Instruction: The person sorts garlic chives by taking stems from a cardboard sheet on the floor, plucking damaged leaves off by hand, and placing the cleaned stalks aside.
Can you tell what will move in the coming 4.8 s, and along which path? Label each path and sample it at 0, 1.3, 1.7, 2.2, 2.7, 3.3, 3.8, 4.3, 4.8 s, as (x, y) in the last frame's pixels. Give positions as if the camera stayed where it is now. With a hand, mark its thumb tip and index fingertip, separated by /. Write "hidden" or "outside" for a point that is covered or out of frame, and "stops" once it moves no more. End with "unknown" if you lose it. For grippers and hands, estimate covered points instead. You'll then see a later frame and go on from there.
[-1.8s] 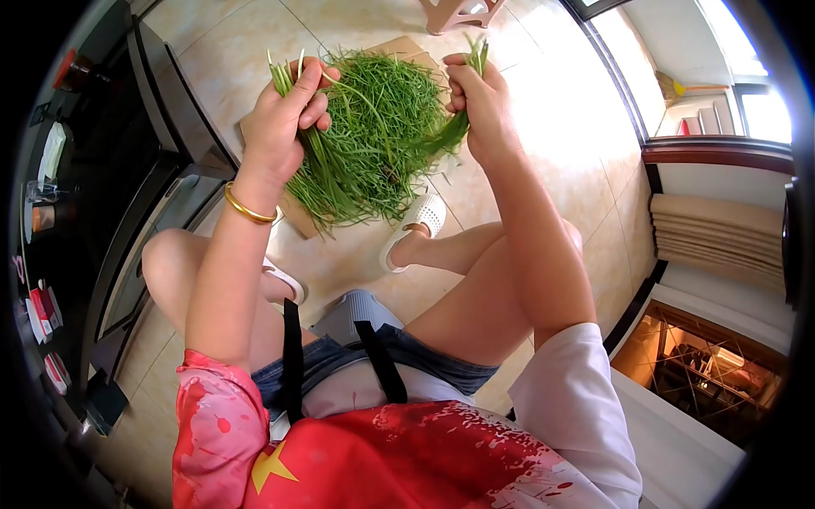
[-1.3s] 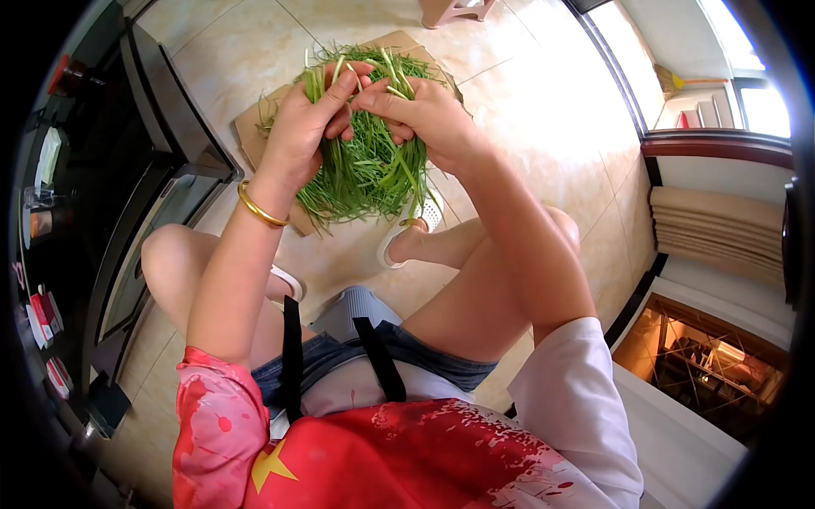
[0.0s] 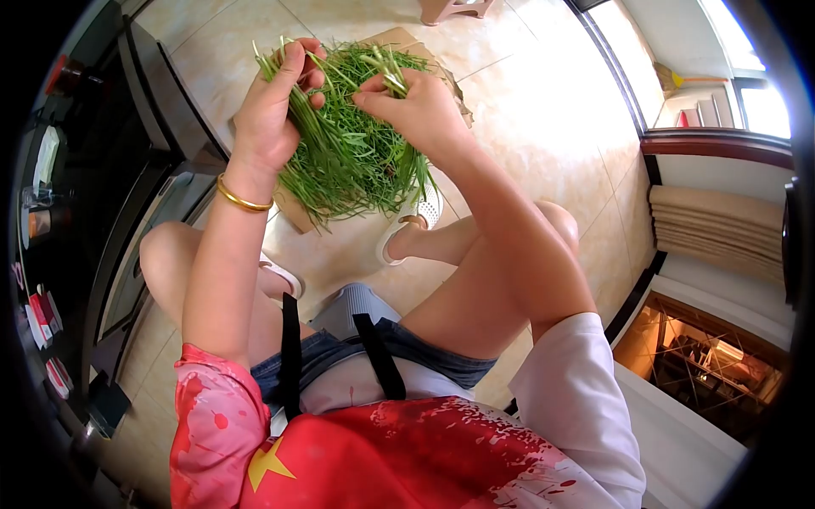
bunch of garlic chives: (309, 127) (322, 140) (304, 136) (319, 135) (324, 137) (320, 133) (338, 132) stops
bunch of garlic chives: (407, 134) (391, 138) (401, 133) (395, 136) (392, 140) (392, 145) (400, 157) (401, 150) (405, 145)
left hand: (293, 46)/(314, 47) (366, 95)/(362, 101) (321, 61)/(334, 69) (340, 65)/(350, 80) (344, 64)/(353, 79) (311, 52)/(327, 73) (342, 54)/(355, 73) (359, 66)/(363, 76) (354, 71)/(360, 62)
right hand: (362, 99)/(371, 100) (367, 88)/(348, 87) (366, 84)/(363, 92) (372, 83)/(360, 94) (363, 90)/(360, 108) (372, 99)/(366, 118) (383, 97)/(372, 117) (385, 91)/(375, 112) (392, 80)/(380, 102)

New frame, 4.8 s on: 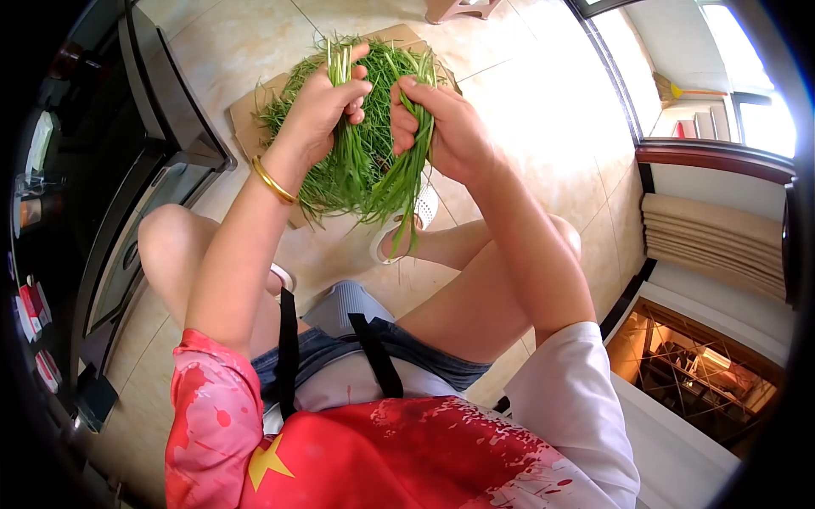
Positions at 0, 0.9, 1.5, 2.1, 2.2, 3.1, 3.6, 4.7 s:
bunch of garlic chives: (345, 130) (307, 135) (329, 148) (324, 140) (327, 140) (328, 140) (265, 103) (292, 131)
bunch of garlic chives: (418, 146) (419, 142) (403, 148) (407, 145) (406, 145) (416, 160) (454, 146) (407, 134)
left hand: (368, 66)/(372, 57) (288, 47)/(304, 58) (361, 77)/(367, 86) (321, 57)/(338, 62) (319, 56)/(340, 61) (351, 63)/(365, 79) (214, 32)/(233, 32) (273, 45)/(303, 40)
right hand: (409, 78)/(395, 101) (394, 80)/(381, 85) (378, 96)/(371, 101) (376, 79)/(370, 88) (378, 77)/(370, 88) (387, 93)/(374, 105) (415, 99)/(413, 111) (377, 72)/(366, 76)

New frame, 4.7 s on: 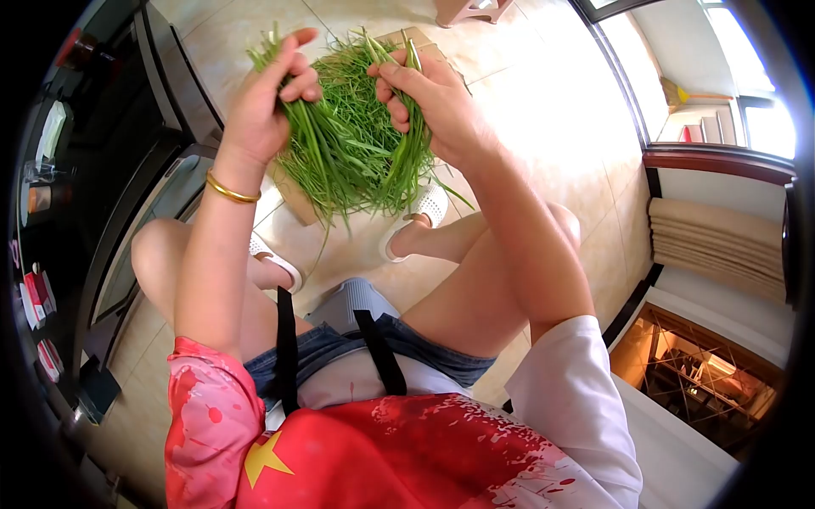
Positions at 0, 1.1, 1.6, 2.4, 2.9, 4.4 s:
bunch of garlic chives: (306, 123) (328, 143) (309, 127) (268, 110) (311, 134) (330, 136)
bunch of garlic chives: (415, 127) (401, 144) (404, 145) (453, 106) (388, 124) (389, 136)
left hand: (289, 41)/(317, 38) (343, 71)/(348, 85) (288, 51)/(306, 64) (229, 41)/(247, 42) (321, 68)/(326, 72) (335, 73)/(346, 77)
right hand: (387, 68)/(376, 72) (364, 89)/(365, 101) (365, 90)/(364, 100) (453, 45)/(438, 43) (368, 84)/(357, 72) (371, 89)/(363, 99)

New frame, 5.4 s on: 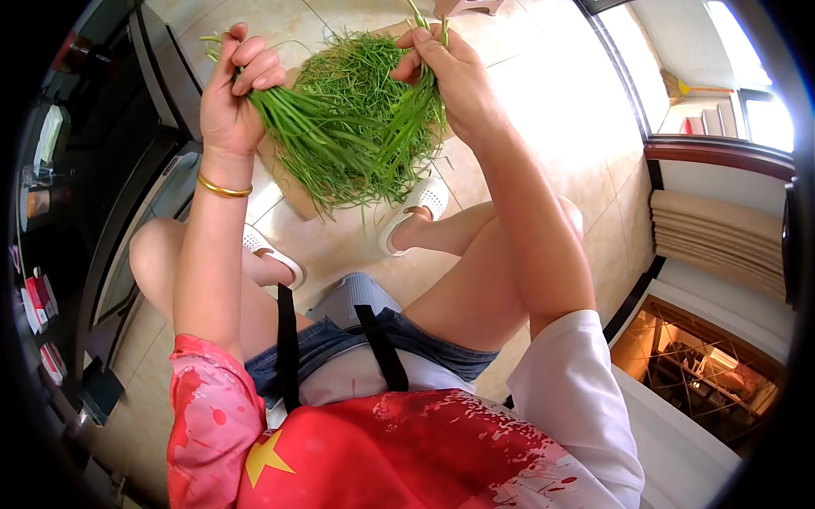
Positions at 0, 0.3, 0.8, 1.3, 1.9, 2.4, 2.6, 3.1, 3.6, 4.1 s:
bunch of garlic chives: (422, 95) (430, 96) (372, 125) (389, 110) (479, 99) (446, 118) (435, 118) (472, 89) (428, 127) (430, 115)
left hand: (228, 39)/(238, 32) (223, 39)/(230, 36) (238, 41)/(249, 36) (240, 45)/(254, 41) (217, 44)/(213, 51) (204, 57)/(199, 58) stops
right hand: (420, 33)/(403, 44) (411, 36)/(398, 48) (330, 130)/(329, 104) (340, 99)/(353, 88) (438, 42)/(441, 53) (390, 113)/(386, 101) (380, 112)/(381, 103) (439, 46)/(445, 27) (362, 118)/(365, 105) (377, 86)/(384, 86)

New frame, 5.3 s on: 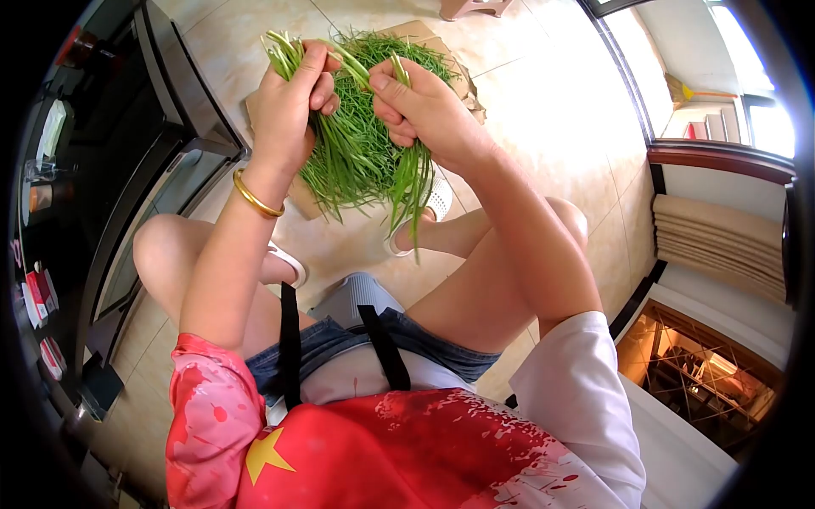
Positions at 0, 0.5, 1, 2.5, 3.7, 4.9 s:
bunch of garlic chives: (321, 127) (319, 125) (331, 127) (340, 130) (313, 110) (331, 128)
bunch of garlic chives: (413, 143) (412, 147) (409, 147) (437, 116) (436, 98) (454, 94)
left hand: (319, 49)/(327, 57) (303, 42)/(318, 55) (333, 47)/(352, 58) (367, 78)/(372, 83) (289, 37)/(313, 48) (348, 64)/(352, 71)
right hand: (374, 76)/(371, 88) (363, 88)/(368, 88) (374, 80)/(366, 94) (413, 52)/(414, 54) (429, 41)/(402, 51) (429, 38)/(414, 49)

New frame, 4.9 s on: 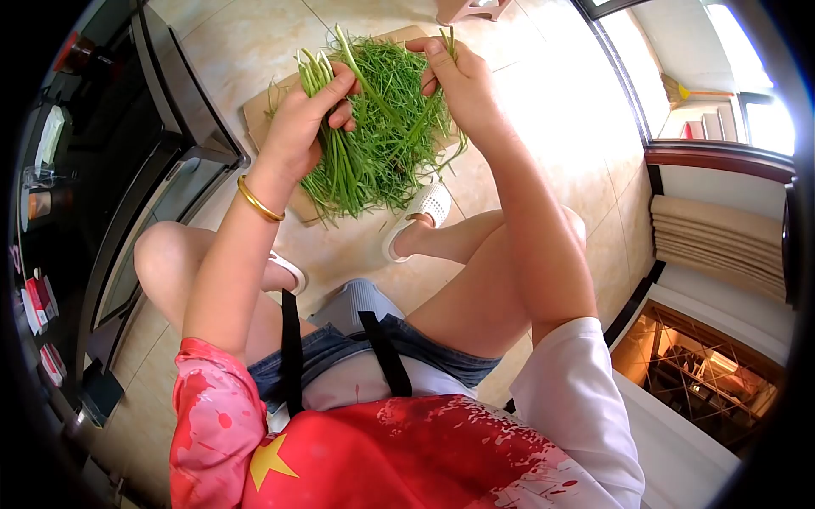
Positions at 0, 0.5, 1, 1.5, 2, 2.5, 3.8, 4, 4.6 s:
bunch of garlic chives: (331, 137) (332, 144) (328, 143) (317, 126) (363, 125) (345, 126) (355, 128) (354, 128) (339, 129)
bunch of garlic chives: (452, 102) (410, 133) (421, 137) (467, 149) (437, 143) (414, 140) (426, 142) (426, 143) (438, 138)
left hand: (347, 74)/(351, 80) (351, 82)/(355, 86) (366, 93)/(365, 95) (341, 66)/(335, 68) (392, 60)/(400, 67) (372, 65)/(378, 72) (387, 70)/(388, 76) (385, 71)/(385, 76) (362, 64)/(359, 73)
right hand: (428, 46)/(412, 57) (373, 92)/(379, 100) (385, 96)/(395, 114) (441, 93)/(429, 107) (405, 83)/(386, 98) (393, 80)/(383, 94) (403, 80)/(388, 99) (400, 82)/(389, 100) (417, 82)/(397, 103)

